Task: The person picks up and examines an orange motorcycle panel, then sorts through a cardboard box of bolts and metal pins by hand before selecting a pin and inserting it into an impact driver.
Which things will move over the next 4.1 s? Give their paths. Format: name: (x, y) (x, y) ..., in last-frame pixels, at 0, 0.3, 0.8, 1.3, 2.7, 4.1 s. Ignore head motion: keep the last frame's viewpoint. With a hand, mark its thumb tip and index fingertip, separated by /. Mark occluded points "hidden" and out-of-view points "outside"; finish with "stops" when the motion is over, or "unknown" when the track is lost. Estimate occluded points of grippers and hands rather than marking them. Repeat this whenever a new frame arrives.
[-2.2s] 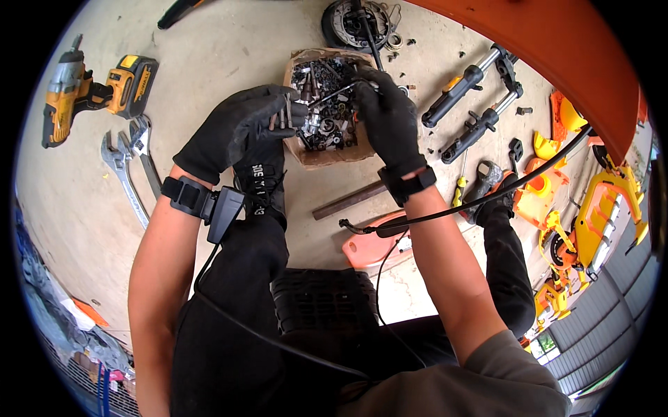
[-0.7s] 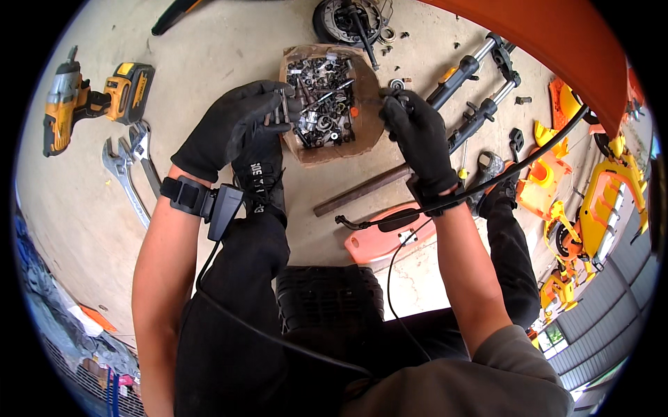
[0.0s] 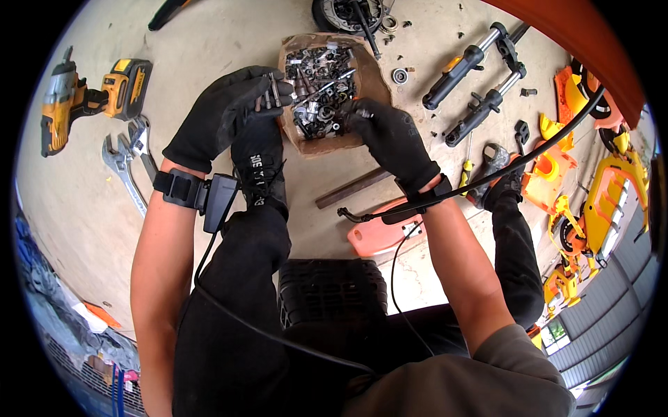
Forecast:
right hand: (357, 118)/(354, 109) (385, 99)/(382, 90) (384, 86)/(383, 79) (361, 113)/(358, 104) (462, 292)/(466, 273) (473, 317)/(483, 294)

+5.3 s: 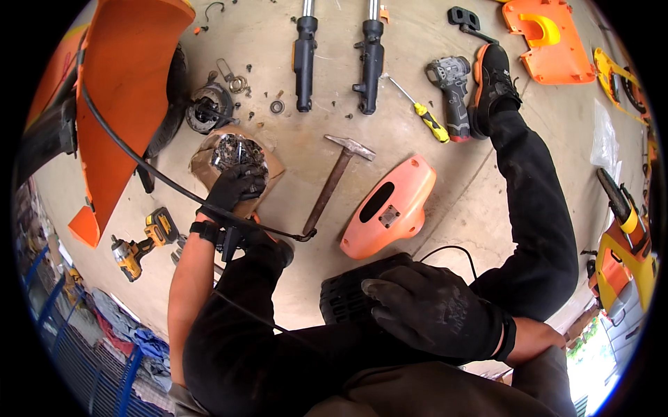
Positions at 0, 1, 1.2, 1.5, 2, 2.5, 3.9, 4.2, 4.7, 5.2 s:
orange oval plastic panel with black slot: (388, 207) (388, 207) (388, 207) (388, 207) (388, 207) (388, 207) (404, 204) (408, 204) (396, 214) (396, 214)
left hand: (254, 177)/(260, 172) (252, 176)/(257, 172) (252, 175)/(257, 172) (250, 175)/(253, 175) (249, 176)/(251, 173) (241, 183)/(244, 178) (240, 184)/(244, 179) (251, 179)/(252, 176) (271, 164)/(269, 167) (252, 171)/(256, 170)
right hand: (385, 314)/(374, 285) (379, 314)/(376, 292) (377, 313)/(366, 287) (379, 311)/(372, 286) (379, 308)/(371, 281) (403, 215)/(408, 199) (453, 195)/(457, 190) (438, 176)/(444, 162) (378, 209)/(378, 211) (345, 203)/(338, 184)

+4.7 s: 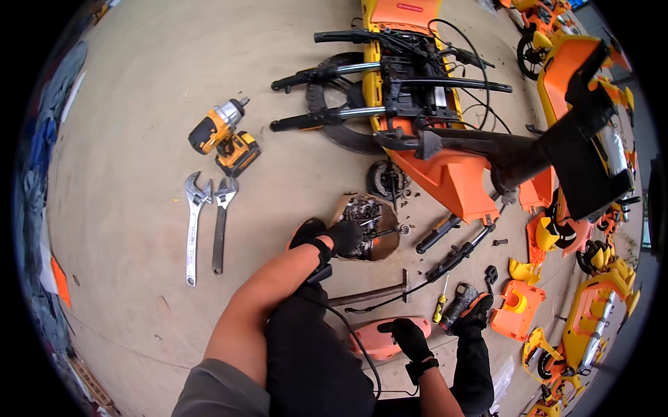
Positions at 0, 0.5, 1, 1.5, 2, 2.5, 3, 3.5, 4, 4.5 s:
bunch of short metal bits: hidden hidden (331, 207) (323, 200) (330, 208) (330, 213) (325, 209) (337, 210) (346, 215) (348, 216)
long silver socket extension rod: (366, 222) (366, 222) (366, 222) (366, 222) (366, 222) (349, 233) (363, 230) (380, 226) (370, 226) (365, 219)
left hand: (355, 242)/(351, 241) (372, 242)/(369, 243) (320, 192)/(335, 196) (311, 192)/(326, 191) (325, 201)/(341, 191) (330, 205)/(343, 193) (320, 192)/(336, 190) (318, 178)/(350, 193) (325, 180)/(356, 198) (327, 180)/(361, 200)
right hand: (393, 327)/(388, 328) (391, 310)/(393, 298) (404, 272)/(404, 266) (372, 241)/(372, 234) (366, 232)/(364, 223) (366, 239)/(368, 232) (358, 240)/(359, 233) (384, 226)/(376, 224) (372, 232)/(366, 225) (366, 228)/(362, 225)

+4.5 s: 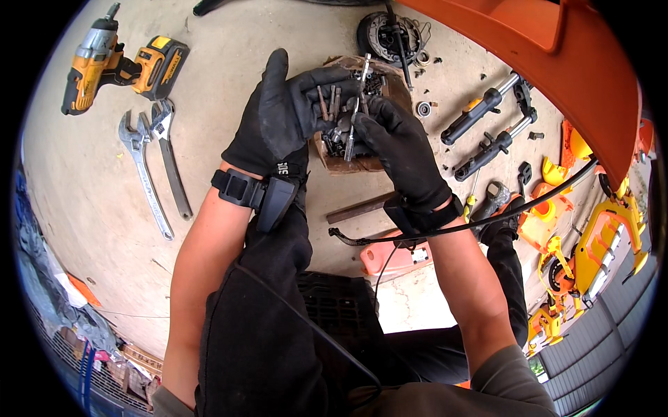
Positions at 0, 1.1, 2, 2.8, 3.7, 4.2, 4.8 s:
bunch of short metal bits: (329, 103) (339, 111) (305, 93) (305, 94) (312, 97) (319, 100) hidden
long silver socket extension rod: (357, 107) (325, 104) (289, 90) (291, 91) (298, 96) (303, 99) (338, 139)
left hand: (278, 53)/(348, 73) (291, 56)/(359, 81) (254, 52)/(315, 62) (252, 55)/(316, 61) (264, 52)/(332, 64) (285, 57)/(342, 72) (379, 97)/(386, 106)
right hand: (362, 120)/(354, 115) (356, 128)/(350, 115) (406, 135)/(402, 135) (354, 119)/(361, 110) (387, 134)/(386, 124) (386, 120)/(379, 116) (364, 135)/(365, 121)

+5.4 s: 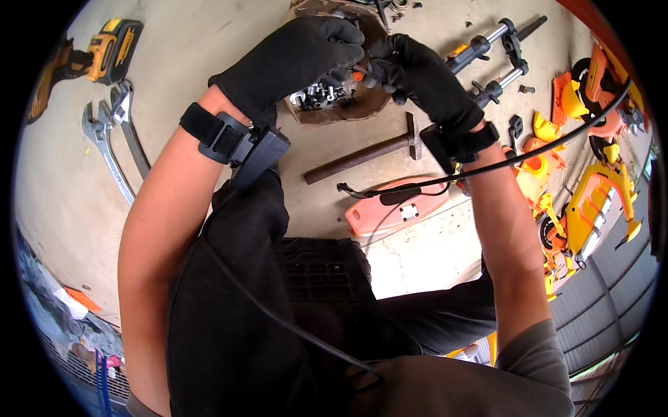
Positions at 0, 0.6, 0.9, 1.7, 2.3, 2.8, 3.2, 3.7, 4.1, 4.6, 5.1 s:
yellow-handled screwdriver: (461, 157) (461, 157) (461, 157) (461, 157) (399, 103) (393, 80) stops
single metal driver bit: hidden hidden (315, 5) (457, 253) (400, 276) (399, 238) (406, 229) (407, 236) (401, 235) (397, 247) (501, 285)
left hand: (352, 51)/(359, 44) (298, 6)/(312, 9) outside (476, 240)/(472, 215) (410, 242)/(407, 259) (386, 237)/(405, 225) (399, 235)/(407, 220) (406, 236)/(407, 226) (402, 239)/(398, 229) (398, 236)/(396, 231) (429, 232)/(433, 222)
right hand: (371, 66)/(372, 62) (465, 111)/(468, 93) (465, 183)/(466, 182) (468, 147)/(484, 154) (394, 122)/(394, 105) (438, 135)/(432, 132) (427, 107)/(427, 97) (455, 149)/(457, 146) (413, 113)/(408, 96) (469, 144)/(483, 151) (471, 152)/(475, 156)

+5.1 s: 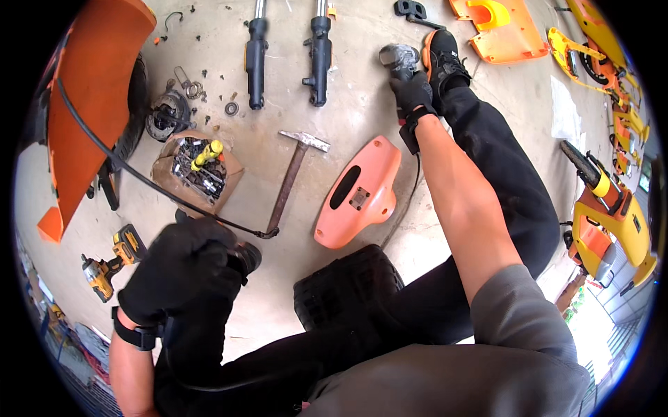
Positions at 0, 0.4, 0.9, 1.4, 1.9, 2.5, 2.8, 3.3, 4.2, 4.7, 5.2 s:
grey impact driver: (402, 65) (560, 155) hidden outside outside (433, 406) outside outside outside outside outside
single metal driver bit: (231, 282) (209, 314) outside outside (315, 413) (316, 392) hidden hidden hidden hidden (310, 404)
left hand: (222, 255)/(231, 243) (174, 336)/(185, 293) outside outside/(269, 412) outside/(267, 402) (285, 400)/(288, 383) (313, 401)/(311, 397) (298, 390)/(306, 371) (310, 405)/(318, 387) (318, 398)/(320, 388) outside/(275, 391)
right hand: (398, 81)/(411, 78) (478, 93)/(432, 46) (422, 394)/(388, 355) (411, 359)/(377, 308) (407, 345)/(375, 292) (400, 334)/(372, 293) (383, 351)/(359, 313) (377, 361)/(352, 335) (383, 359)/(354, 331) (386, 362)/(354, 338) (398, 361)/(358, 315)

